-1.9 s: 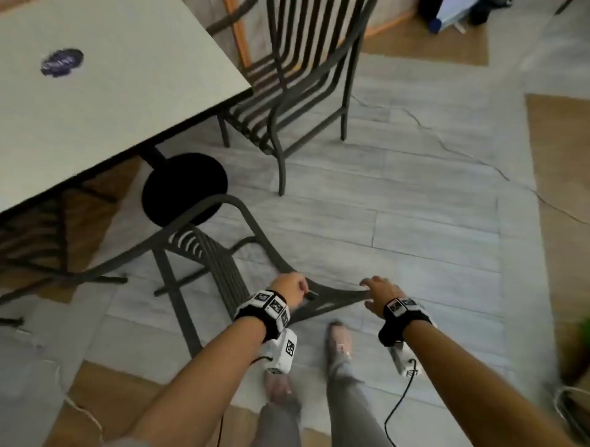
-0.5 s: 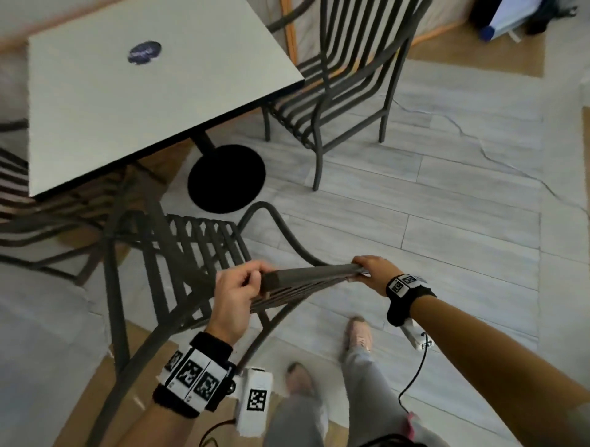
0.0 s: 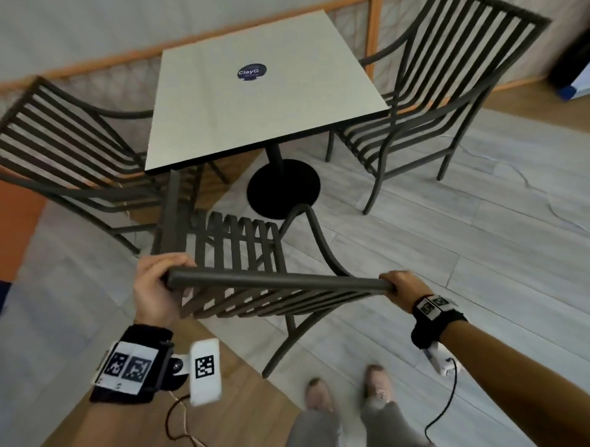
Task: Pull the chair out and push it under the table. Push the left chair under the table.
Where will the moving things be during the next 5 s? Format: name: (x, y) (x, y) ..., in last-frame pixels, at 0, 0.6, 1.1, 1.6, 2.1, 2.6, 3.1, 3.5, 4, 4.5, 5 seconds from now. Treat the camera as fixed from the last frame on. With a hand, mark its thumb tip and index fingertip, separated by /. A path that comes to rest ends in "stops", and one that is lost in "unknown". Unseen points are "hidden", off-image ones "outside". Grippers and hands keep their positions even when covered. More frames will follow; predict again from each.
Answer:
dark metal slatted armchair: (244, 272) (288, 272) (295, 287) (292, 277) (281, 229) (278, 211) (288, 217) stops
dark metal slatted armchair: (92, 166) (92, 166) (92, 166) (92, 166) (92, 166) (92, 166) (92, 166) (92, 166) (86, 158) (92, 152) (90, 142)
left hand: (180, 251)/(189, 265) (160, 306)/(171, 307) (170, 337)/(167, 341) (192, 319)/(189, 328) (193, 250)/(187, 255) (196, 217)/(193, 220) (148, 219)/(143, 226) (82, 202)/(89, 203) (81, 199)/(88, 185) (97, 208)/(110, 195) (106, 185)/(114, 176)
right hand: (387, 290)/(384, 291) (409, 293)/(405, 286) (390, 331)/(383, 321) (367, 303)/(367, 297) (350, 222)/(347, 222) (335, 194)/(334, 192) (168, 178)/(175, 176) (82, 183)/(87, 183) (131, 194)/(128, 188) (155, 188)/(157, 181) (163, 178)/(160, 171)

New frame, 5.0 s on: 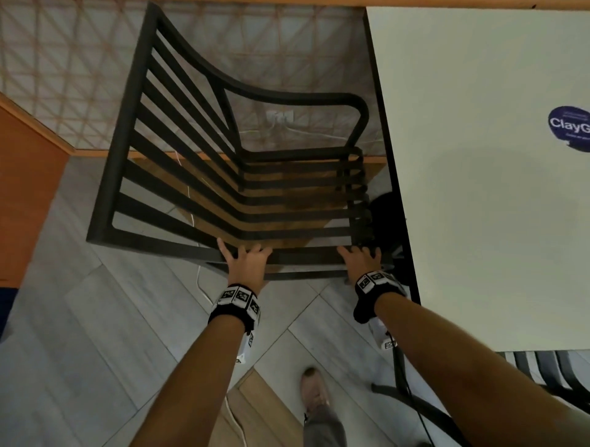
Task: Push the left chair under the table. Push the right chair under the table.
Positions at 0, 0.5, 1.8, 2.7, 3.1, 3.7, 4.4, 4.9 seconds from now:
dark metal slatted armchair: (240, 184) (246, 193) (331, 260) stops
left hand: (260, 274)/(270, 254) (263, 291)/(275, 265) outside outside outside outside outside outside
right hand: (350, 273)/(338, 250) (358, 278)/(344, 262) outside outside outside outside outside outside

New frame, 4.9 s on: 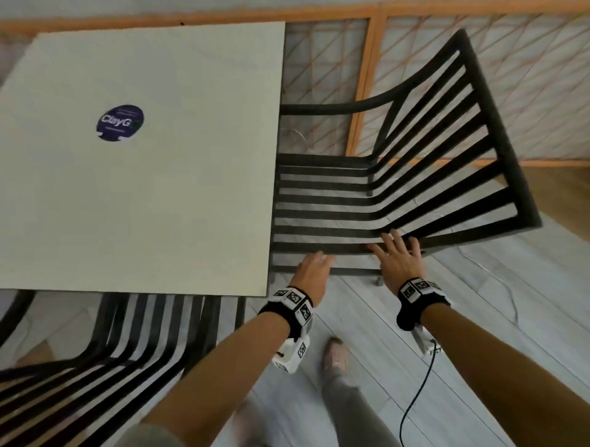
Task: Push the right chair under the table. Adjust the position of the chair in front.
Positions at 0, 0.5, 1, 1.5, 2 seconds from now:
dark metal slatted armchair: (120, 355) (120, 355) (118, 342) (129, 343) (129, 340)
dark metal slatted armchair: (383, 180) (362, 212) stops
left hand: (313, 277)/(332, 256) (164, 419)/(190, 396) outside outside outside
right hand: (384, 270)/(371, 242) (278, 378)/(265, 347) outside/(151, 440) outside outside

